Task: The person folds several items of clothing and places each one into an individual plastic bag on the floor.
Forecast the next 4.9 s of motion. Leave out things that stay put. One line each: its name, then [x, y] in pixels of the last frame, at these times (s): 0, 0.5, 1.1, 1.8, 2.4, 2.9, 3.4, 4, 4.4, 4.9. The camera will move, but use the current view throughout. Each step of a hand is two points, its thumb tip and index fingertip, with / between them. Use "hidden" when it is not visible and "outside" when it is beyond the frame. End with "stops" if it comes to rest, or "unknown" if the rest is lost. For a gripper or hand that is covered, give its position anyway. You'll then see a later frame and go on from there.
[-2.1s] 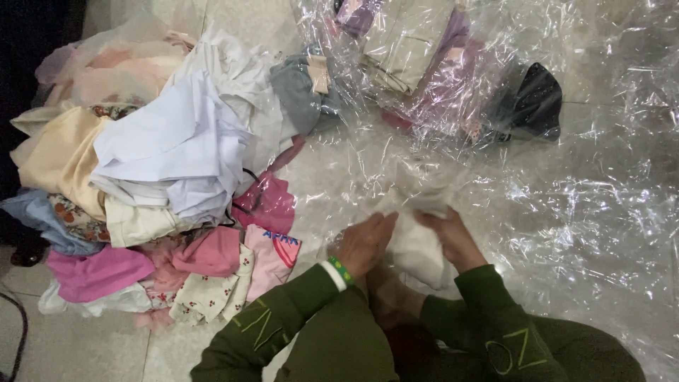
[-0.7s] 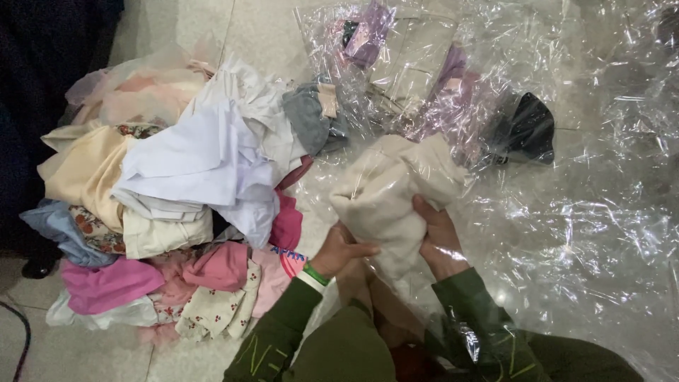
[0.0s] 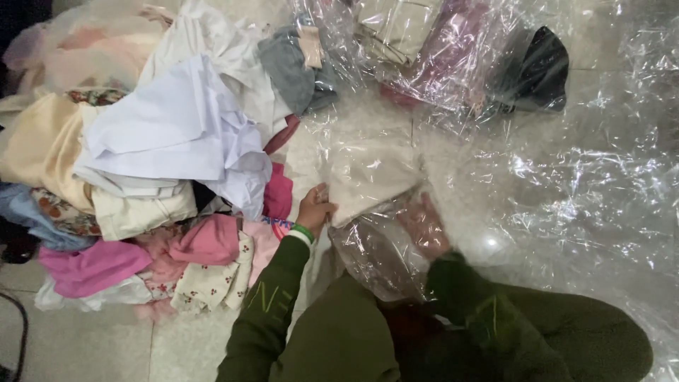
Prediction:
cream folded garment: [371, 178] [375, 179] [377, 158] [375, 178] [376, 189] [374, 187] [375, 190] [378, 191] [379, 182] [372, 189]
clear plastic bag: [377, 207] [378, 212] [394, 174] [386, 168] [379, 196] [384, 189] [381, 193] [380, 193] [382, 184] [381, 190]
left hand: [339, 206]/[325, 184] [313, 220]/[305, 201] [301, 173]/[299, 167] [303, 125]/[312, 128] [314, 209]/[317, 204] [324, 151]/[325, 154] [327, 170]/[328, 171] [326, 173]/[325, 177] [379, 180]/[379, 160] [318, 175]/[298, 171]
right hand: [422, 203]/[432, 188] [474, 301]/[459, 299] [502, 179]/[500, 164] [486, 142]/[480, 143] [436, 217]/[439, 218] [458, 161]/[453, 165] [430, 177]/[438, 181] [435, 173]/[437, 178] [380, 178]/[382, 160] [445, 181]/[452, 173]

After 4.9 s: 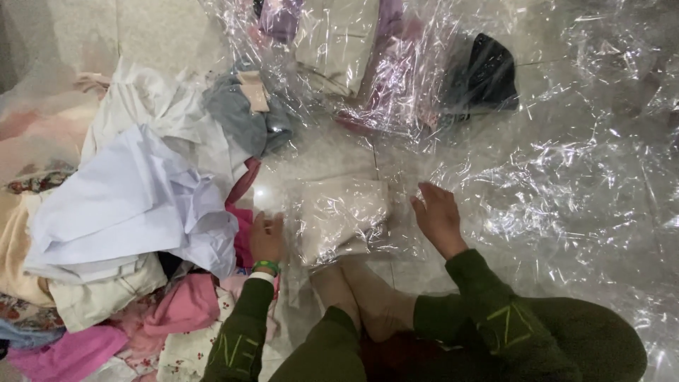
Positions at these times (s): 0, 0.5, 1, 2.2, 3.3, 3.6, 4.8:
cream folded garment: [344, 218] [345, 237] [342, 248] [497, 96] [471, 117] stops
clear plastic bag: [352, 218] [349, 242] [349, 255] [502, 102] [474, 119] stops
clear plastic bag: hidden hidden hidden hidden [375, 238] [374, 251] [334, 232]
left hand: [284, 215]/[265, 213] [307, 241]/[302, 236] [308, 260]/[300, 249] [373, 283]/[378, 247] [306, 259]/[279, 240] [310, 225]/[293, 214] [279, 249]/[281, 254]
right hand: [413, 199]/[420, 187] [390, 229]/[391, 228] [500, 272]/[496, 242] [518, 163]/[522, 160] [334, 277]/[318, 279] [346, 301]/[336, 292] [419, 230]/[420, 250]

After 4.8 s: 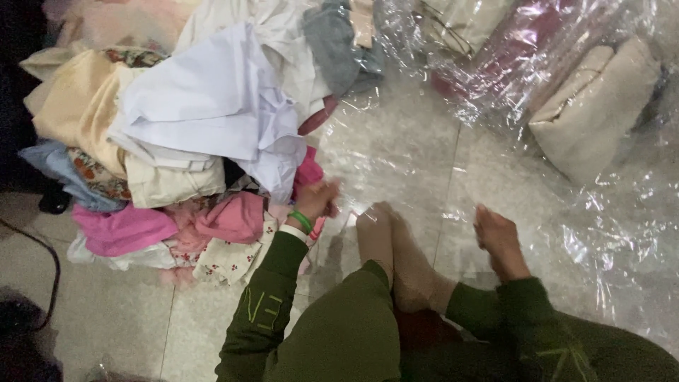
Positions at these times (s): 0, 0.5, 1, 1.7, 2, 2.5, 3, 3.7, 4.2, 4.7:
clear plastic bag: [398, 186] [376, 163] [376, 163] hidden hidden hidden hidden hidden hidden hidden
pale lavender shirt: [210, 104] [210, 104] [231, 106] [362, 91] [423, 153] [436, 166] [413, 164] [536, 71] [385, 167] [522, 72]
left hand: [337, 186]/[337, 192] [272, 117]/[261, 103] [216, 94]/[192, 29] [266, 42]/outside [319, 138]/[299, 110] [406, 218]/[413, 161] [313, 165]/[280, 157] outside [255, 65]/[278, 82] [428, 21]/outside
right hand: [484, 210]/[477, 229] [556, 219]/[542, 206] [595, 200]/[595, 180] [466, 147]/[468, 117] [525, 140]/[531, 122] [541, 186]/[560, 164] [501, 201]/[525, 188] [458, 210]/[660, 35] [473, 295]/[459, 276] [671, 119]/[667, 110]

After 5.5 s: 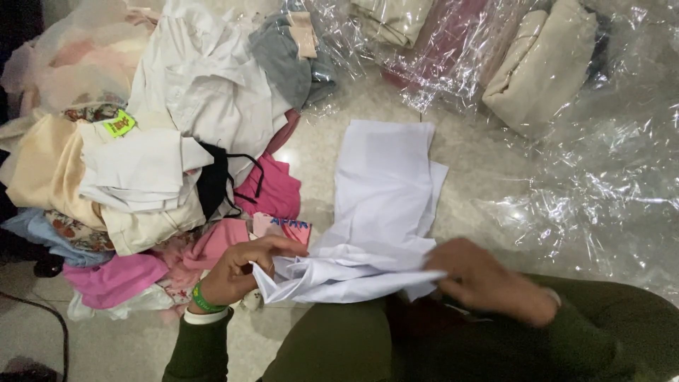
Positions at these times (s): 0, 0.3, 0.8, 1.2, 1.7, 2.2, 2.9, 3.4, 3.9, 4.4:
clear plastic bag: hidden hidden hidden hidden hidden hidden hidden hidden [404, 141] [400, 155]
pale lavender shirt: [371, 228] [382, 191] [400, 176] [387, 183] [371, 164] [372, 162] [369, 165] [381, 175] [491, 155] [642, 183]
left hand: [277, 272]/[271, 280] [318, 171]/[314, 151] [357, 183]/[344, 183] [365, 175]/[346, 162] [329, 177]/[348, 136] [302, 165]/[329, 171] [339, 178]/[327, 185] [333, 184]/[318, 171] [388, 124]/[392, 117] [314, 141]/[320, 125]
right hand: [434, 277]/[418, 280] [439, 209]/[431, 200] [447, 187]/[450, 179] [408, 179]/[434, 147] [409, 179]/[386, 136] [398, 189]/[388, 186] [374, 170]/[375, 133] [351, 177]/[352, 160] [495, 148]/[536, 151] [658, 182]/[652, 170]

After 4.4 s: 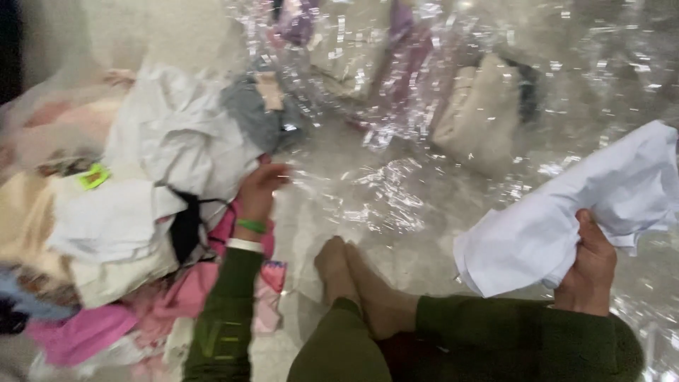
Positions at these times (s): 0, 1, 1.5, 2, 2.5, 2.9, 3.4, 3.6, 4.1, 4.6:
clear plastic bag: [366, 191] [292, 195] [292, 199] [291, 203] [317, 189] [338, 241] [382, 218] [378, 227] [340, 223] [299, 176]
pale lavender shirt: [568, 212] [474, 229] [462, 234] [442, 240] [346, 274] [399, 259] [420, 252] [422, 241] [429, 226] [517, 189]
left hand: [284, 181]/[289, 167] [328, 227]/[326, 213] [338, 223]/[330, 214] [276, 176]/[278, 180] [321, 189]/[310, 191] [385, 229]/[387, 224] [400, 226]/[398, 194] [394, 235]/[401, 210] [351, 189]/[352, 186] [324, 180]/[332, 204]
right hand: [578, 211]/[574, 200] [483, 215]/[477, 207] [473, 222]/[457, 212] [454, 217]/[436, 198] [398, 260]/[380, 209] [413, 260]/[387, 240] [432, 265]/[418, 254] [436, 246]/[428, 243] [449, 245]/[433, 222] [464, 270]/[427, 247]

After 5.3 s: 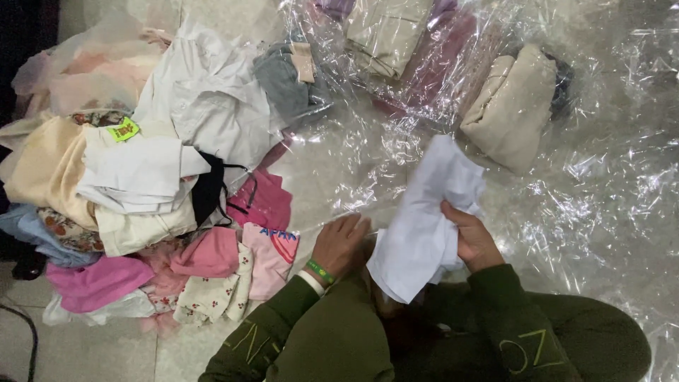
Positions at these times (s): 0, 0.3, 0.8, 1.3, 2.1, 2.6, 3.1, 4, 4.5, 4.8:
clear plastic bag: [345, 180] [341, 198] [340, 182] [346, 177] [382, 146] [387, 147] [386, 146] [372, 178] [352, 214] [343, 233]
pale lavender shirt: [428, 218] [441, 230] [530, 251] [419, 270] [409, 183] [407, 179] [404, 175] [365, 121] [355, 175] [345, 190]
left hand: [360, 232]/[367, 221] [383, 231]/[376, 223] [381, 230]/[378, 220] [368, 200]/[368, 202] [354, 215]/[363, 201] [357, 198]/[326, 170] [348, 170]/[335, 153] [379, 290]/[394, 282] [284, 245]/[287, 237] [269, 241]/[272, 234]
right hand: [446, 200]/[430, 198] [462, 212]/[444, 210] [551, 237]/[543, 225] [421, 245]/[419, 241] [422, 180]/[418, 179] [420, 170]/[419, 166] [413, 166]/[415, 161] [380, 137]/[381, 122] [396, 287]/[382, 279] [413, 279]/[417, 238]

